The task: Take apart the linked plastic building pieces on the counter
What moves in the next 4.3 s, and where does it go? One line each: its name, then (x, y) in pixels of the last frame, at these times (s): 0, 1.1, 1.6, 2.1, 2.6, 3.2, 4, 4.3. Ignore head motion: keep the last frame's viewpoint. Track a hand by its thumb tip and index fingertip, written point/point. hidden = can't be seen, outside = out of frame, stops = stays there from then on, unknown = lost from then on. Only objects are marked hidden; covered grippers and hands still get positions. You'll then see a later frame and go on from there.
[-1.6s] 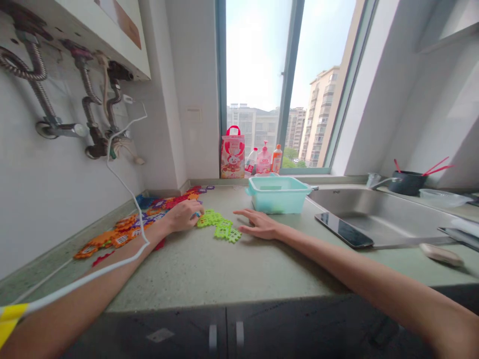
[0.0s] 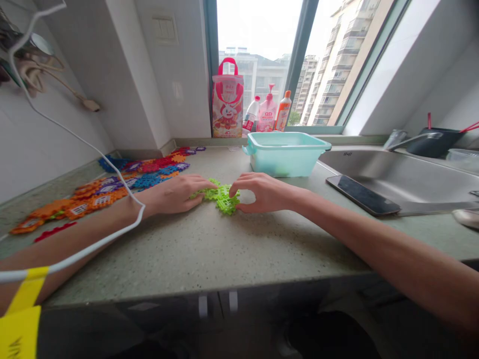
lime green square building piece: (228, 203) (230, 193) (239, 193) (245, 196) (242, 197) (248, 159) (275, 166) (284, 168)
lime green toothed building piece: (225, 197) (228, 206) (229, 199) (225, 198) (224, 198) (215, 204) stops
lime green linked building pieces: (213, 191) (215, 187) (214, 185) (206, 181) stops
left hand: (202, 194)/(218, 191) (205, 195)/(220, 188) (209, 195)/(216, 191) (206, 193)/(210, 186) stops
right hand: (237, 207)/(232, 203) (239, 184)/(227, 170) (237, 197)/(231, 191) (237, 206)/(236, 199) (241, 206)/(235, 199) (251, 166)/(244, 157) (258, 154)/(252, 147) (225, 215)/(216, 199)

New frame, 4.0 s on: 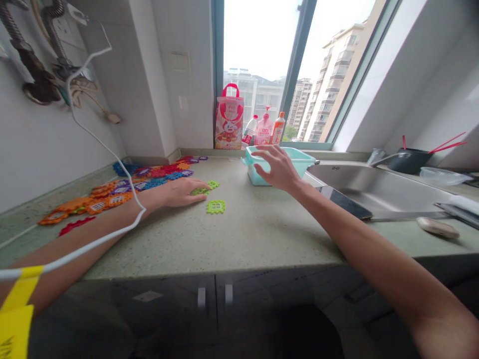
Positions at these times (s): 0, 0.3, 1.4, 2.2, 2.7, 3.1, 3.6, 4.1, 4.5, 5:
lime green toothed building piece: (216, 206) (216, 208) (230, 192) (234, 196) (232, 200) (230, 204) (229, 206) (228, 205) (228, 198) (228, 198)
lime green linked building pieces: (207, 186) (207, 186) (210, 197) (211, 199) (225, 196) (229, 199) (230, 201) (231, 201) (256, 150) hidden
left hand: (207, 197)/(210, 190) (208, 197)/(212, 191) (216, 207)/(220, 200) (208, 205)/(213, 198) (221, 204)/(224, 195) (221, 209)/(227, 199) (219, 208)/(229, 197) (213, 202)/(220, 187) (211, 200)/(215, 186) (212, 200)/(214, 193)
right hand: (255, 165)/(250, 158) (225, 215)/(217, 202) (234, 198)/(229, 190) (235, 203)/(233, 198) unknown

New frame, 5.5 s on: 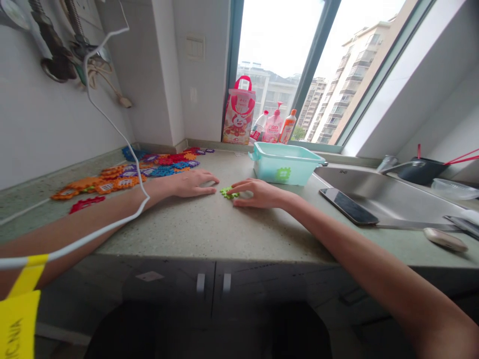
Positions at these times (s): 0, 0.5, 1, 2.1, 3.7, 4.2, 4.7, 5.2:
lime green toothed building piece: (229, 193) (232, 196) (245, 164) hidden hidden hidden hidden hidden
blue toothed building piece: hidden hidden hidden hidden (198, 171) (220, 179) (226, 188) (229, 192)
purple toothed building piece: hidden hidden hidden hidden (211, 167) (233, 180) (242, 189) (244, 191)
orange toothed building piece: hidden hidden hidden hidden hidden (206, 170) (218, 176) (222, 179)
left hand: (216, 191)/(218, 185) (216, 191)/(218, 185) (215, 191)/(218, 185) (215, 191)/(217, 184) (202, 178)/(198, 169) (214, 192)/(218, 178) (218, 198)/(228, 188) (220, 199)/(232, 190)
right hand: (233, 205)/(225, 197) (239, 200)/(235, 195) (250, 171)/(246, 165) (269, 159)/(274, 159) (271, 165)/(274, 157) (271, 165)/(274, 158) (263, 164)/(258, 148) (236, 195)/(229, 191)

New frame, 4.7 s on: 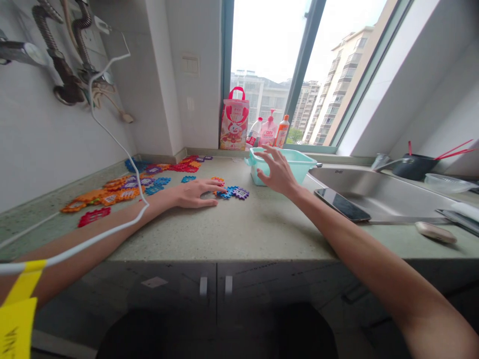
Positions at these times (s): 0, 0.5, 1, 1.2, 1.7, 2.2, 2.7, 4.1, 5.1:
left hand: (218, 204)/(228, 193) (220, 205)/(231, 196) (219, 199)/(223, 190) (219, 199)/(221, 190) (217, 198)/(219, 188) (217, 197)/(216, 185) stops
right hand: (259, 169)/(254, 154) (235, 200)/(228, 196) (237, 200)/(233, 194) (238, 198)/(234, 193) stops

